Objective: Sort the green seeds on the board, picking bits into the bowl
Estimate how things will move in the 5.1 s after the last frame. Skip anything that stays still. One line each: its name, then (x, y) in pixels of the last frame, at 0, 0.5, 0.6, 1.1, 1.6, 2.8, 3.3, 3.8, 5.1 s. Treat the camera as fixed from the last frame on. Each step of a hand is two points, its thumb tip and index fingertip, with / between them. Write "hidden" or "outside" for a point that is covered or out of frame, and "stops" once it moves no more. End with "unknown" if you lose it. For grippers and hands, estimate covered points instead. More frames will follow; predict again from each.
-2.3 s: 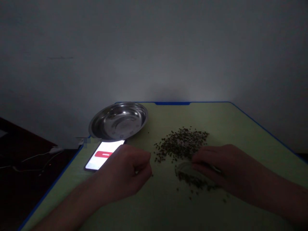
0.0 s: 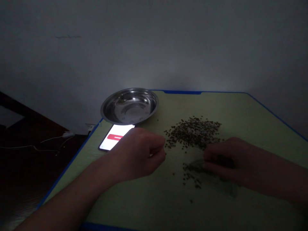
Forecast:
clear plastic protractor: (212, 177) (224, 185) (226, 186) (223, 189) (220, 178) hidden (220, 185) (212, 182) (196, 211)
left hand: (157, 149)/(147, 157) (159, 151)/(148, 158) (159, 151)/(148, 159) (158, 151)/(149, 159) (159, 152)/(148, 158) (160, 153)/(150, 162) (160, 154)/(150, 162) (160, 154)/(150, 162) (160, 152)/(148, 160)
right hand: (202, 167)/(215, 175) (213, 172)/(223, 178) (214, 172)/(224, 179) (212, 175)/(219, 181) (209, 168)/(221, 174) unknown

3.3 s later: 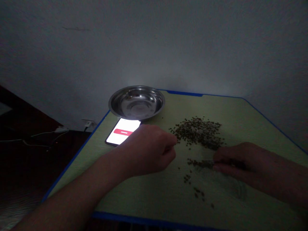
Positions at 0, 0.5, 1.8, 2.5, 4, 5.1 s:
clear plastic protractor: (222, 178) (215, 175) (202, 201) (196, 187) (185, 145) (169, 119)
left hand: (168, 148)/(160, 155) (168, 149)/(159, 155) (168, 147)/(158, 153) (167, 147)/(158, 152) (146, 118)/(156, 126) (147, 115)/(154, 125)
right hand: (214, 168)/(222, 174) (207, 165)/(211, 171) (193, 191)/(199, 196) (190, 180)/(194, 184) (176, 134)/(179, 139) (161, 116)/(163, 116)

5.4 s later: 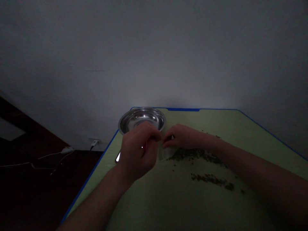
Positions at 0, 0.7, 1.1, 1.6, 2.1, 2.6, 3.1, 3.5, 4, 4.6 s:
clear plastic protractor: (170, 151) (188, 189) (218, 178) (223, 203) (221, 184) (186, 146) (174, 147) (173, 139) (173, 140) (175, 151)
pile of green seeds: (193, 153) (203, 144) (203, 151) (208, 152) (203, 151) (203, 159) stops
left hand: (153, 138)/(160, 145) (156, 138)/(163, 146) (156, 139)/(164, 146) (157, 140)/(165, 146) (159, 141)/(166, 148) (157, 140)/(164, 145) (157, 140)/(165, 146) stops
right hand: (163, 147)/(163, 147) (180, 186)/(177, 187) (213, 165)/(211, 169) (213, 192)/(213, 201) (214, 171)/(213, 178) (184, 139)/(183, 140) (165, 143)/(164, 146) (169, 133)/(166, 136) (169, 134)/(167, 137) (166, 144)/(165, 148)

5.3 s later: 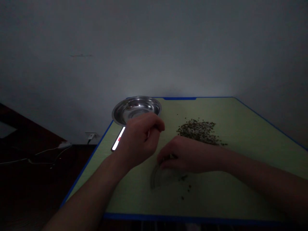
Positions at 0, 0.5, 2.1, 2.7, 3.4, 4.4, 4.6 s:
clear plastic protractor: (169, 175) (186, 193) (243, 177) (232, 162) (238, 185) (227, 179) (224, 177)
right hand: (164, 167)/(158, 171) (180, 181)/(180, 187) (241, 167)/(236, 172) (227, 151)/(222, 153) (237, 175)/(227, 176) (226, 170)/(219, 174) (219, 165)/(213, 169)

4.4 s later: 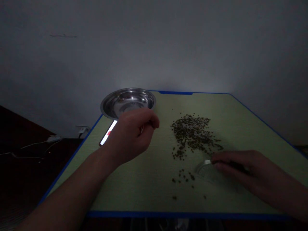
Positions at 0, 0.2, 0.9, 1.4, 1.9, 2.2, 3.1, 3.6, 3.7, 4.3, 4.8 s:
clear plastic protractor: (218, 175) (215, 173) (210, 170) (209, 163) (210, 165) (206, 167) (201, 166) (190, 175) (188, 179) (190, 199) (202, 182)
right hand: (217, 166)/(210, 170) (211, 161)/(204, 165) (208, 161)/(200, 162) (207, 153)/(200, 155) (208, 155)/(199, 156) (207, 157)/(199, 160) (197, 155)/(192, 158) (186, 164)/(184, 170) (184, 169)/(182, 176) (185, 186)/(181, 195) (200, 170)/(195, 177)

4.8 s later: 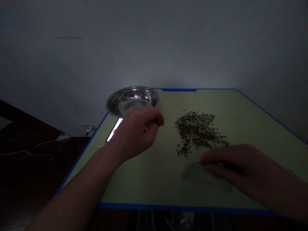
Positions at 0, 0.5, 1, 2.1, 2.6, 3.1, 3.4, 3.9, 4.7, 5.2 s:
clear plastic protractor: (207, 177) (192, 155) (215, 130) (232, 145) (250, 167) (245, 177) (244, 177) (234, 177) (204, 173) (194, 178)
pile of green seeds: (196, 130) (196, 126) (194, 123) (196, 142) (199, 143) (199, 143) (199, 143) (199, 143) (194, 142) (195, 140)
right hand: (205, 165)/(199, 172) (191, 148)/(187, 152) (213, 120)/(210, 122) (235, 136)/(229, 142) (251, 158)/(244, 162) (245, 166)/(239, 174) (243, 168)/(238, 174) (228, 166)/(226, 175) (200, 163)/(200, 171) (189, 167)/(188, 173)

